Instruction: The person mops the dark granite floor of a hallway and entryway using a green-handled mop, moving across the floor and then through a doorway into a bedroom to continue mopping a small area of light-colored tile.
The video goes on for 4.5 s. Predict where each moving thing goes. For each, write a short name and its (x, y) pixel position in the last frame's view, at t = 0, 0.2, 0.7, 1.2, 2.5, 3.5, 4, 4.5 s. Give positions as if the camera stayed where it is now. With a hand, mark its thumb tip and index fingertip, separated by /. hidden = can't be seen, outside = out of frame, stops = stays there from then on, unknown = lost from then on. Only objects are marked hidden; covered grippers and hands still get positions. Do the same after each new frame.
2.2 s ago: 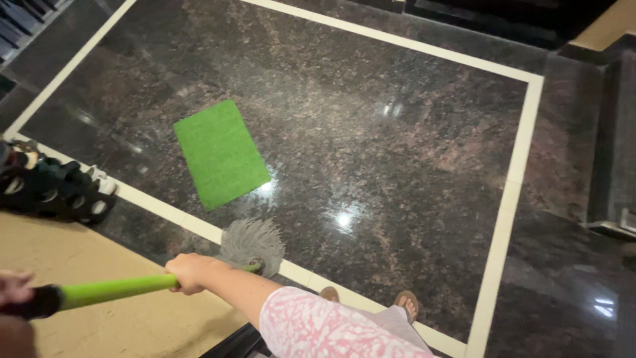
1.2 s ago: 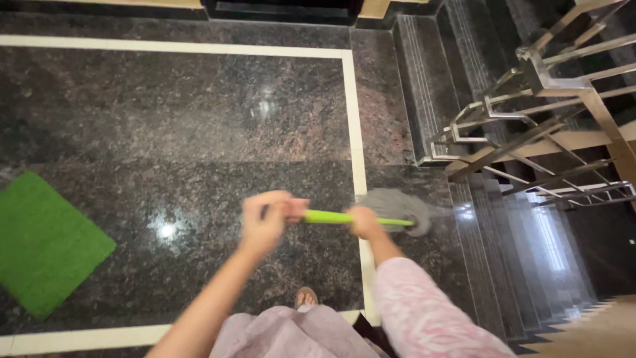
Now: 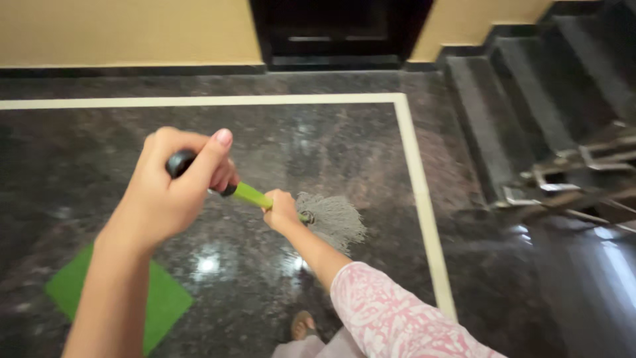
green-handled mop with grey string head: (261, 201) (213, 210) (204, 187) (376, 141) (215, 124) (280, 145) (434, 155) (385, 183)
left hand: (234, 137)/(223, 183) (158, 144)/(162, 189) (51, 100)/(78, 113) (311, 79)/(325, 94) (164, 26)/(182, 65) (180, 60)/(199, 81) (395, 88)/(406, 111) (343, 110)/(351, 142)
right hand: (270, 211)/(265, 210) (231, 219)/(227, 218) (222, 203)/(220, 202) (369, 166)/(365, 163) (223, 153)/(223, 150) (286, 172)/(285, 169) (428, 180)/(428, 179) (382, 200)/(381, 198)

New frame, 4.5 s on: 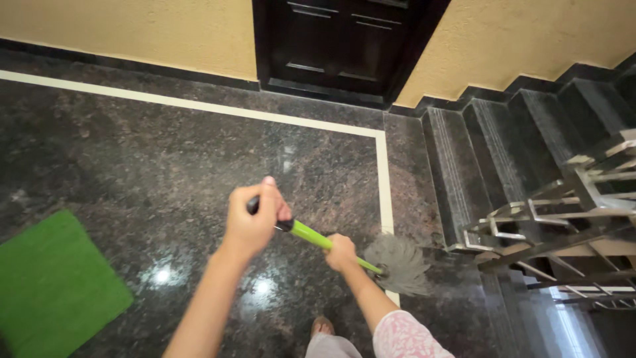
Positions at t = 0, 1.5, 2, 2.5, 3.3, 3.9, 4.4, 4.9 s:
green-handled mop with grey string head: (322, 242) (295, 357) outside outside outside outside outside outside
left hand: (272, 180)/(277, 212) (170, 342)/outside (487, 356)/outside outside outside outside outside outside
right hand: (326, 251)/(326, 248) (298, 348)/(300, 342) outside outside outside outside outside outside

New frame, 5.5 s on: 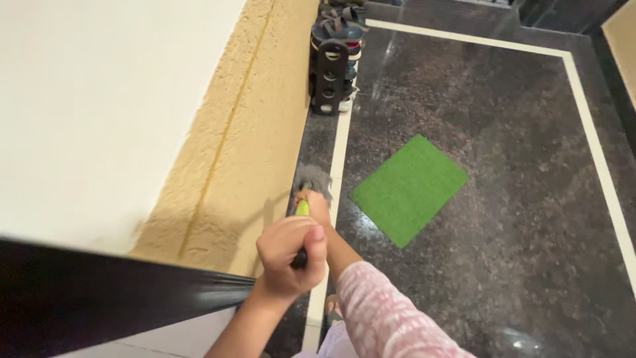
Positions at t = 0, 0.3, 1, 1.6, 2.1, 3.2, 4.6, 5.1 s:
green-handled mop with grey string head: (303, 208) (297, 159) (282, 170) (351, 155) (373, 144) (279, 348) outside outside
left hand: (318, 229)/(319, 238) (286, 116)/(292, 146) outside/(271, 45) (394, 41)/(386, 78) (392, 130)/(395, 154) (258, 210)/(264, 242) outside outside
right hand: (299, 205)/(298, 207) (289, 167)/(288, 158) (280, 203)/(279, 193) (331, 165)/(330, 158) (348, 162)/(350, 150) (278, 331)/(275, 324) outside/(559, 356) (357, 342)/(356, 339)

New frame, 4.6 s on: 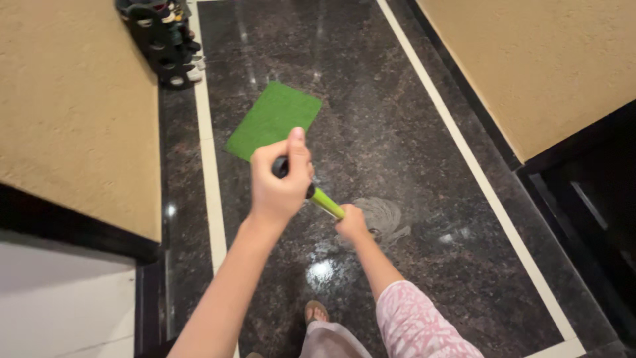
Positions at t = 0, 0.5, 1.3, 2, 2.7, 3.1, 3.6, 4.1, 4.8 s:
green-handled mop with grey string head: (335, 211) (107, 266) (209, 250) (447, 252) (259, 151) (107, 235) (230, 211) (403, 249) (400, 247)
left hand: (301, 132)/(305, 171) outside (13, 194)/(41, 220) (463, 179)/(455, 204) (262, 108)/(251, 146) outside/(25, 161) (135, 92)/(147, 140) (388, 155)/(385, 182) (404, 151)/(395, 180)
right hand: (338, 221)/(336, 216) (146, 263)/(145, 261) (231, 255)/(229, 252) (437, 265)/(434, 261) (237, 204)/(248, 193) (140, 247)/(135, 244) (242, 221)/(242, 218) (396, 259)/(395, 256) (383, 263)/(382, 260)

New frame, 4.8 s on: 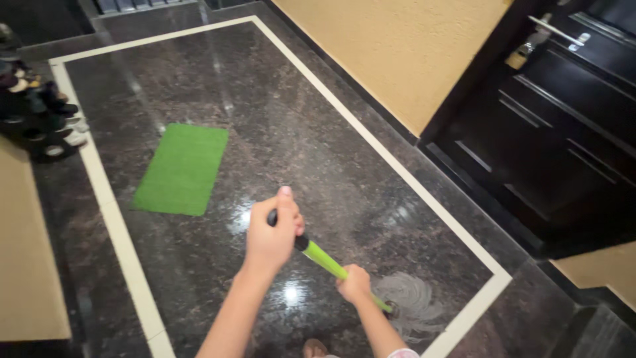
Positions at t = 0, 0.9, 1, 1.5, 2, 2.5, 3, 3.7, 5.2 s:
green-handled mop with grey string head: (340, 272) outside outside (322, 312) (394, 301) (366, 172) (237, 140) (315, 154) (299, 79)
left hand: (288, 193)/(291, 225) outside outside (247, 242)/(253, 266) (401, 212)/(390, 241) (362, 144)/(356, 154) (187, 38)/(178, 72) (281, 115)/(280, 134) outside
right hand: (341, 284)/(339, 280) (85, 355)/(76, 354) (111, 346)/(105, 344) (329, 320)/(327, 316) (379, 317)/(379, 314) (351, 196)/(354, 194) (247, 177)/(247, 174) (318, 180)/(318, 175) (297, 109)/(304, 104)

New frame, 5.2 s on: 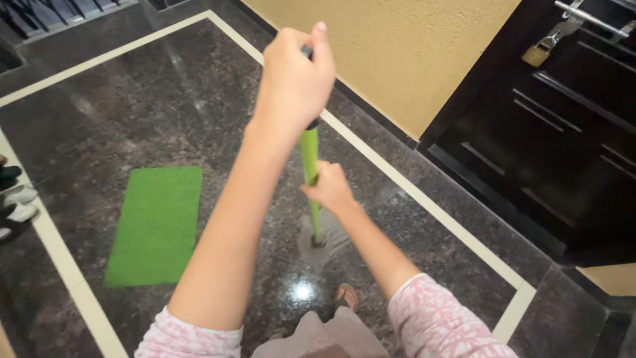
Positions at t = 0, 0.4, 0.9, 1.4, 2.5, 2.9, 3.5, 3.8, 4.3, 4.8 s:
green-handled mop with grey string head: (311, 171) (246, 235) (364, 155) (446, 129) (425, 241) (455, 252) (570, 311) outside outside outside
left hand: (321, 15)/(314, 59) (180, 122)/(180, 173) (317, 82)/(322, 111) (462, 23)/(452, 57) (555, 137)/(513, 170) (513, 231)/(487, 262) outside outside outside outside
right hand: (305, 188)/(312, 178) (248, 242)/(243, 227) (362, 169)/(356, 160) (424, 146)/(430, 137) (404, 244)/(413, 225) (426, 242)/(428, 230) (498, 284)/(511, 270) outside (596, 348)/(605, 340) (604, 327)/(609, 323)

